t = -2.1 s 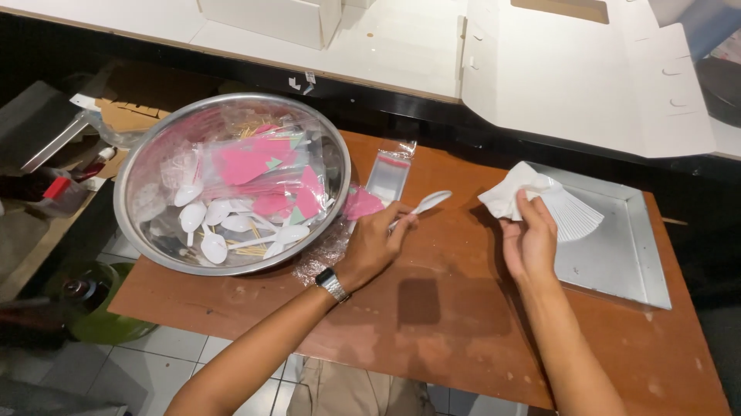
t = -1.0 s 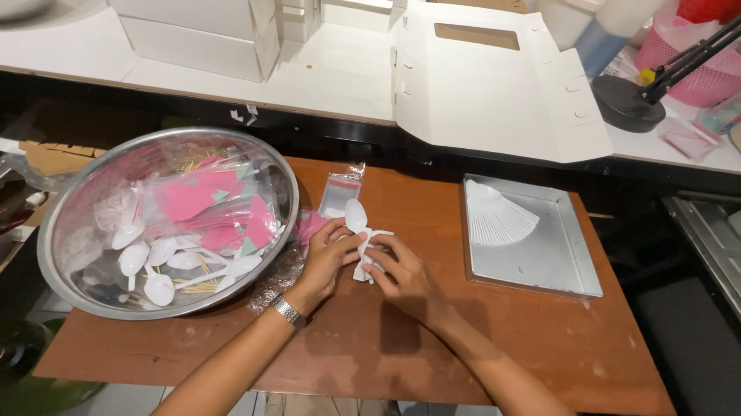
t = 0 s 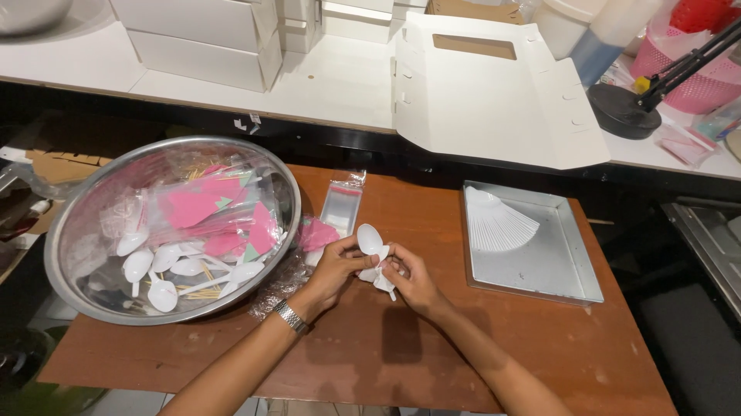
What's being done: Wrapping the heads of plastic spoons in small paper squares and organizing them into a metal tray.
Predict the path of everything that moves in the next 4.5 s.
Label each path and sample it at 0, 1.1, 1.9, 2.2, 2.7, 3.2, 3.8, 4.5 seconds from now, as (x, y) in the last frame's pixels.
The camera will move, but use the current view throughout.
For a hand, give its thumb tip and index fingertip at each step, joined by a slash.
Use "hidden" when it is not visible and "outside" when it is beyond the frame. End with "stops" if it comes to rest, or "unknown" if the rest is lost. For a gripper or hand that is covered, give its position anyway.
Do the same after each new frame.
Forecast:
white paper tissue: (377, 273) (384, 277) (380, 279) (376, 278) (422, 234) (386, 241) (397, 248) (384, 253)
white plastic spoon: (375, 254) (373, 253) (368, 248) (359, 240) (356, 234) (368, 251) (380, 266) (361, 263)
left hand: (390, 259)/(383, 246) (384, 258)/(375, 243) (375, 250)/(366, 239) (362, 234)/(355, 226) (346, 220)/(348, 219) (369, 254)/(369, 226) (381, 268)/(386, 240) (373, 262)/(378, 258)
right hand: (381, 264)/(376, 263) (377, 263)/(381, 237) (377, 266)/(374, 240) (375, 265)/(375, 239) (434, 225)/(435, 215) (393, 246)/(391, 237) (406, 243)/(407, 244) (385, 257)/(370, 254)

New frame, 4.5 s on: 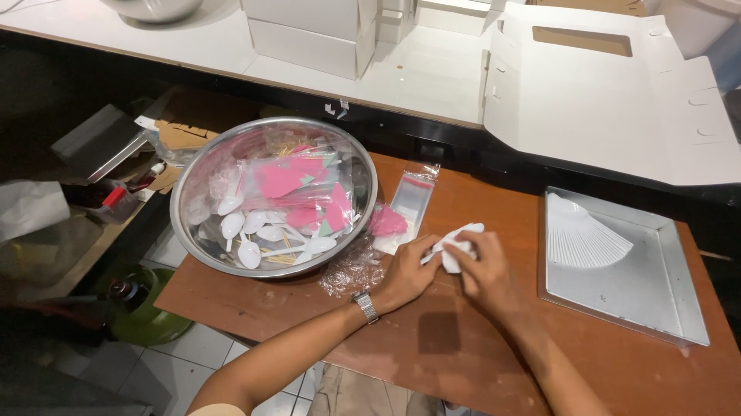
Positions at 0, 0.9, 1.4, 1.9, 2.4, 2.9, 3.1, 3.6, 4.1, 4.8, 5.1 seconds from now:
white paper tissue: (457, 247) (444, 254) (441, 279) (479, 258) (514, 250) (643, 246) (659, 239) (657, 231) (629, 232) (612, 224) (610, 224)
white plastic spoon: (431, 254) (446, 237) (423, 215) (436, 229) (475, 226) (629, 211) (632, 209) (618, 212) (600, 212) (588, 204) (585, 206)
left hand: (442, 256)/(449, 252) (443, 248)/(446, 236) (423, 220)/(423, 215) (444, 236)/(433, 236) (461, 255)/(457, 247) (458, 270)/(458, 265) stops
right hand: (458, 252)/(443, 247) (448, 250)/(444, 239) (443, 273)/(438, 268) (456, 250)/(457, 234) (494, 238)/(486, 234) (628, 225)/(625, 220) (641, 222)/(634, 216) (639, 217)/(631, 219) (616, 220)/(605, 216) (600, 210)/(589, 205) (592, 210)/(585, 209)

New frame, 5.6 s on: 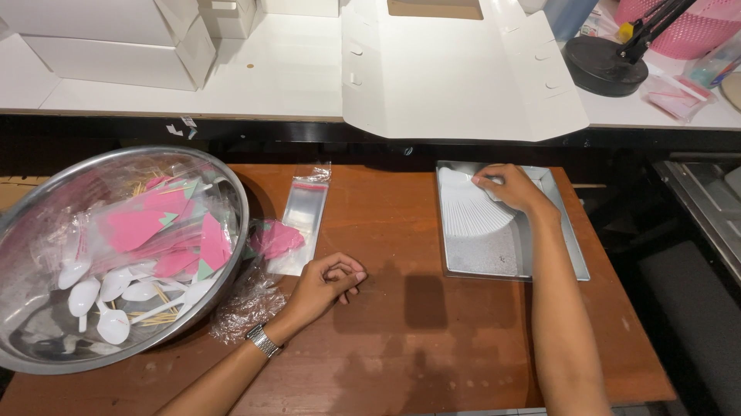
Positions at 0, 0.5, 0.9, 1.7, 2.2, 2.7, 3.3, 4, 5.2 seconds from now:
white paper tissue: (492, 191) (491, 190) (491, 189) (485, 191) (481, 187) (483, 188) (486, 191) (487, 191) (507, 195)
left hand: (360, 279)/(361, 274) (365, 291)/(369, 287) (362, 291)/(367, 287) (414, 306)/(430, 262) (454, 315)/(459, 272) (446, 310)/(460, 273) stops
right hand: (473, 181)/(470, 183) (471, 180)/(467, 178) (470, 180)/(467, 176) (461, 187)/(466, 176) (460, 189)/(461, 178) (460, 189)/(461, 179) (460, 189)/(462, 178) (461, 191)/(459, 178) (494, 183)/(489, 185)

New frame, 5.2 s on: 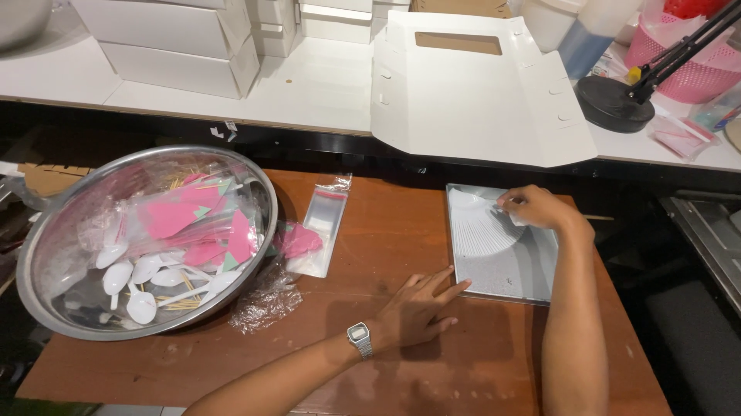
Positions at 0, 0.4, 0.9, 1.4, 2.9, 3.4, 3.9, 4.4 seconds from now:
white paper tissue: (516, 216) (480, 235) (488, 238) (468, 226) (362, 253) (374, 267) (370, 252) (366, 267)
white plastic spoon: (117, 281) (117, 281) hidden hidden (338, 260) (344, 263) (330, 256) (341, 263)
left hand: (452, 322)/(467, 282) (443, 306)/(443, 290) (150, 281)/(126, 268) (58, 212)/(66, 227) (359, 259)/(348, 247) (368, 258)/(351, 253) (361, 249)/(344, 245) (354, 249)/(353, 246)
right hand: (505, 204)/(499, 205) (465, 230)/(449, 225) (464, 231)/(453, 228) (455, 230)/(437, 201) (367, 264)/(374, 244) (368, 260)/(369, 249) (397, 245)/(398, 222) (373, 268)/(360, 257)

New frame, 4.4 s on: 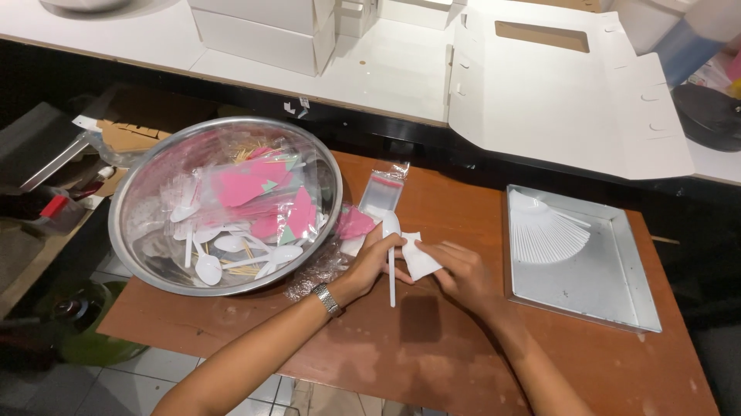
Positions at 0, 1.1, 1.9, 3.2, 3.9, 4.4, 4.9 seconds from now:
white paper tissue: (418, 258) (408, 224) (406, 237) (411, 219) (467, 213) (414, 229) (421, 229)
white plastic spoon: (391, 251) (397, 246) hidden hidden (416, 229) (397, 253) (402, 244)
left hand: (408, 238)/(406, 236) (404, 246)/(409, 260) (397, 246)/(394, 267) (404, 249)/(405, 267) (406, 238)/(413, 258) (411, 248)/(414, 237) (405, 253)/(411, 254)
right hand: (425, 260)/(414, 247) (409, 260)/(418, 217) (398, 277)/(414, 229) (405, 271)/(423, 215) (487, 223)/(485, 213) (407, 261)/(398, 229) (402, 271)/(413, 222)

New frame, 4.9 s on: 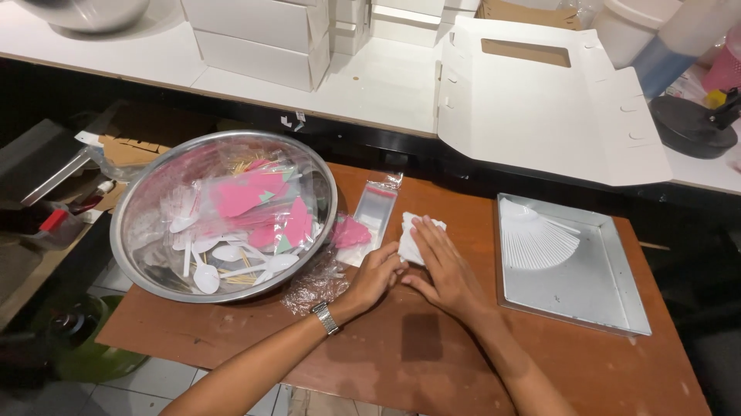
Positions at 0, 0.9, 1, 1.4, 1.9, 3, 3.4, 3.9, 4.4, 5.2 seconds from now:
white paper tissue: (417, 237) (477, 229) (466, 232) (419, 242) (411, 242) (432, 247) (399, 235) (396, 244) (392, 249) (427, 238)
white plastic spoon: (399, 253) (408, 236) (402, 237) (401, 258) (402, 241) (381, 220) (390, 226) (387, 225) (377, 219) (417, 266)
left hand: (402, 261)/(408, 262) (400, 234)/(409, 236) (399, 234)/(410, 236) (404, 243)/(409, 240) (403, 242)/(406, 242) (384, 216)/(385, 221) (393, 241)/(389, 242) (394, 232)/(383, 245) (385, 228)/(379, 238) (422, 266)/(414, 270)
right hand: (399, 279)/(409, 230) (480, 228)/(473, 239) (475, 229)/(468, 235) (413, 257)/(410, 245) (410, 265)/(401, 250) (451, 245)/(440, 243) (403, 270)/(394, 238) (402, 275)/(396, 242) (403, 277)/(390, 248) (440, 241)/(431, 232)

